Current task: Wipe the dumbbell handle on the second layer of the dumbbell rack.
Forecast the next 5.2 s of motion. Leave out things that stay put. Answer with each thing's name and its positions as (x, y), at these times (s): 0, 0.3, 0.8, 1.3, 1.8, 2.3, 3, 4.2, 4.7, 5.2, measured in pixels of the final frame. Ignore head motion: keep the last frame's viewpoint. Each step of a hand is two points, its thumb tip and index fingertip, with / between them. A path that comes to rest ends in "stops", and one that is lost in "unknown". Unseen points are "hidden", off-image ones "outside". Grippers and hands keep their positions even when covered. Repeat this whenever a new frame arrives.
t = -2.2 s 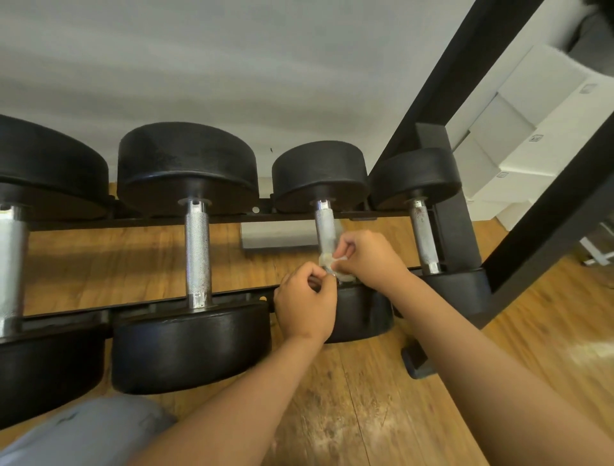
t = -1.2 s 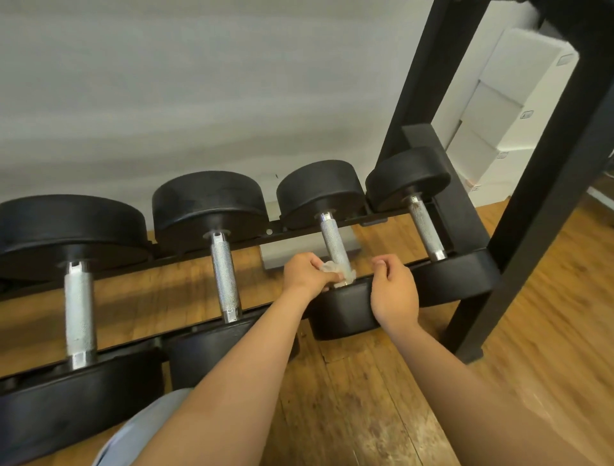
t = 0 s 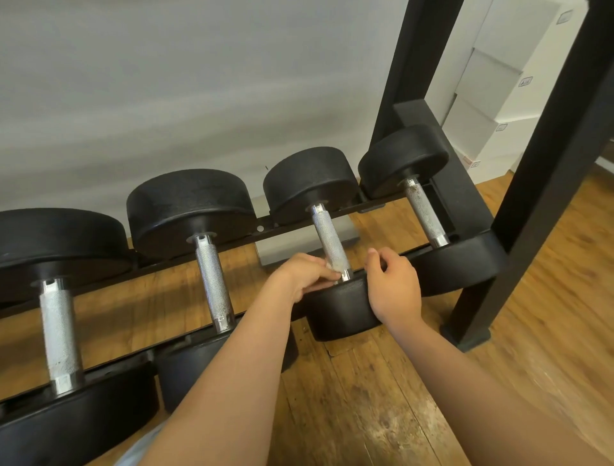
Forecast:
small crumpled white wipe: (331, 271) (332, 269) (332, 266) (331, 260) (343, 275) (343, 275) (341, 276) (343, 276) (329, 257) (327, 263)
left hand: (339, 278)/(340, 268) (340, 263)/(335, 262) (334, 260)/(336, 259) (335, 250)/(332, 253) (347, 276)/(336, 265) (349, 277)/(341, 264) (347, 268)/(336, 272) (345, 268)/(337, 267) (331, 264)/(330, 251) (332, 267)/(327, 259)

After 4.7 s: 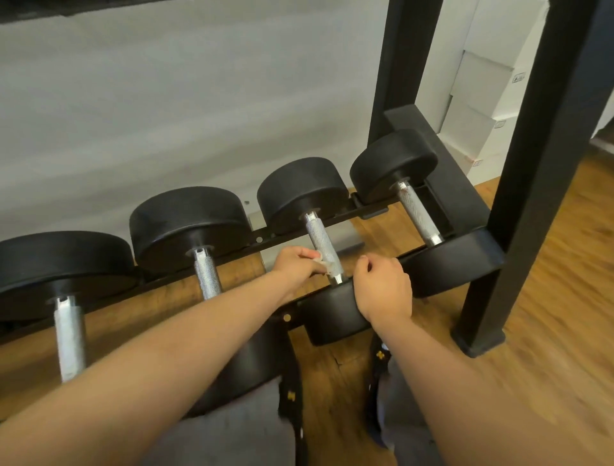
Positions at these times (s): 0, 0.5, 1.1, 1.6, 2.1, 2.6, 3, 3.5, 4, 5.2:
small crumpled white wipe: (322, 263) (322, 269) (320, 259) (312, 243) (306, 219) (307, 226) (311, 243) (338, 272) (341, 230) (439, 202)
left hand: (325, 270)/(322, 258) (327, 273)/(322, 265) (325, 258)/(319, 256) (318, 241)/(313, 240) (309, 216)/(310, 222) (310, 227)/(310, 234) (318, 238)/(316, 245) (342, 275)/(334, 278) (341, 236)/(339, 232) (375, 212)/(387, 205)
right hand: (366, 254)/(359, 276) (365, 258)/(360, 281) (364, 258)/(359, 282) (366, 260)/(356, 280) (365, 260)/(356, 280) (366, 259)/(358, 280) (365, 260)/(357, 281) (364, 260)/(356, 279) (361, 239)/(357, 225) (448, 199)/(452, 206)

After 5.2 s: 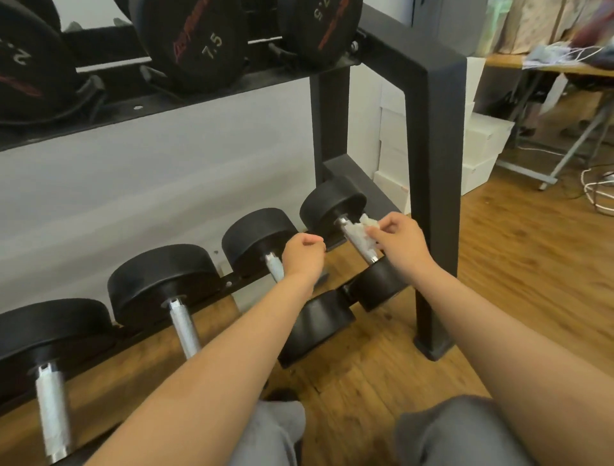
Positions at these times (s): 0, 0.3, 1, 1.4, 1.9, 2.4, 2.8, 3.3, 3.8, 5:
small crumpled white wipe: (363, 231) (371, 222) (353, 216) (353, 219) (353, 221) (357, 223) (355, 219) (362, 229) (355, 219) (363, 229)
left hand: (317, 245)/(326, 238) (360, 241)/(364, 242) (366, 248)/(374, 259) (368, 250)/(375, 258) stops
right hand: (368, 228)/(372, 232) (378, 220)/(377, 216) (355, 212)/(352, 214) (350, 213)/(353, 221) (350, 218)/(346, 223) (354, 218)/(355, 223) (352, 216)/(352, 221) (358, 228)/(359, 232) (355, 219)/(355, 223) (361, 228)/(363, 232)

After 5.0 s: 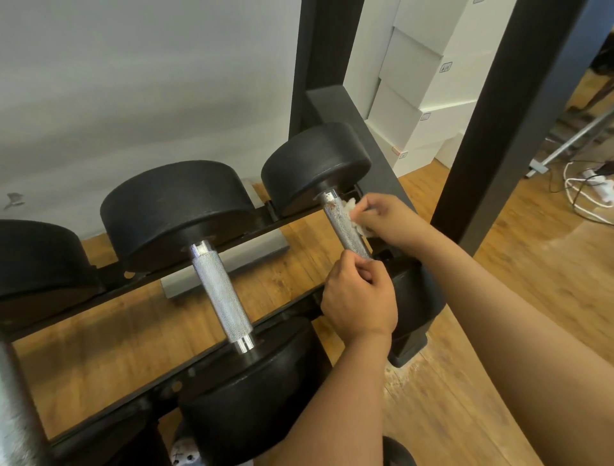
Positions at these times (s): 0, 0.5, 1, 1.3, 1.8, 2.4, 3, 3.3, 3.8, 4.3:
small crumpled white wipe: (354, 215) (375, 249) (369, 243) (373, 259) (357, 249) (364, 253) (353, 239) (340, 218) (327, 198) (324, 200)
left hand: (367, 258)/(371, 267) (354, 264)/(361, 269) (348, 264)/(360, 276) (350, 264)/(361, 276) (350, 263)/(363, 274) (368, 260)/(370, 269) (368, 261)/(370, 270) (366, 261)/(369, 271) (363, 261)/(368, 271) (361, 263)/(368, 271)
right hand: (352, 213)/(353, 218) (366, 243)/(373, 246) (361, 246)/(370, 242) (373, 267)/(376, 262) (361, 260)/(366, 254) (365, 261)/(369, 257) (352, 238)/(360, 237) (343, 220)/(347, 218) (329, 203)/(336, 197) (328, 199)/(326, 202)

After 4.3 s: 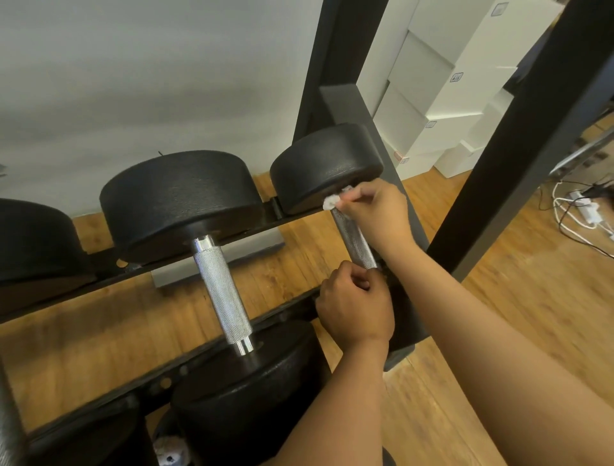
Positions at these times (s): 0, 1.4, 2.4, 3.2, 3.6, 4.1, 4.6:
small crumpled white wipe: (333, 202) (356, 253) (336, 215) (343, 211) (337, 208) stops
left hand: (366, 268)/(373, 278) (357, 245)/(343, 240) (338, 218)/(332, 215) (343, 204)/(333, 205) (331, 197)/(326, 204) (336, 216)/(325, 206) (338, 210)/(330, 215)
right hand: (337, 200)/(336, 204) (399, 247)/(386, 231) (408, 240)/(398, 253) (405, 240)/(390, 258) (405, 238)/(389, 259) stops

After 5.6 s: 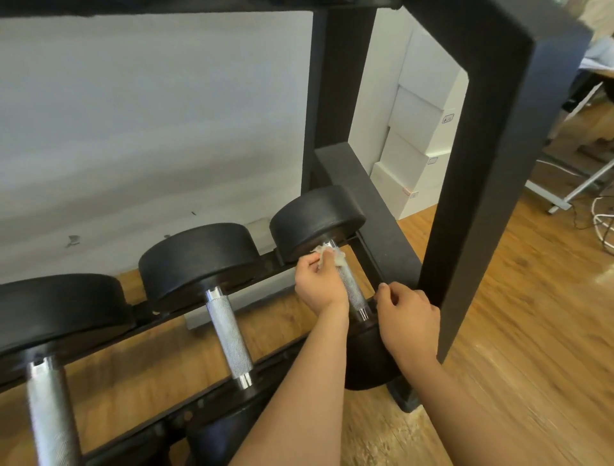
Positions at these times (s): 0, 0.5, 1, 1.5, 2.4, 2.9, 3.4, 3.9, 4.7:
small crumpled white wipe: (330, 254) (328, 251) (338, 263) (339, 271) (359, 309) (362, 314) (357, 318) (329, 258) (360, 314)
left hand: (324, 250)/(324, 253) (326, 253)/(322, 254) (339, 262)/(334, 267) (341, 272)/(336, 276) (360, 307)/(354, 310) (361, 316)/(356, 316) (360, 320)/(356, 317) (330, 253)/(326, 251) (356, 309)/(355, 307)

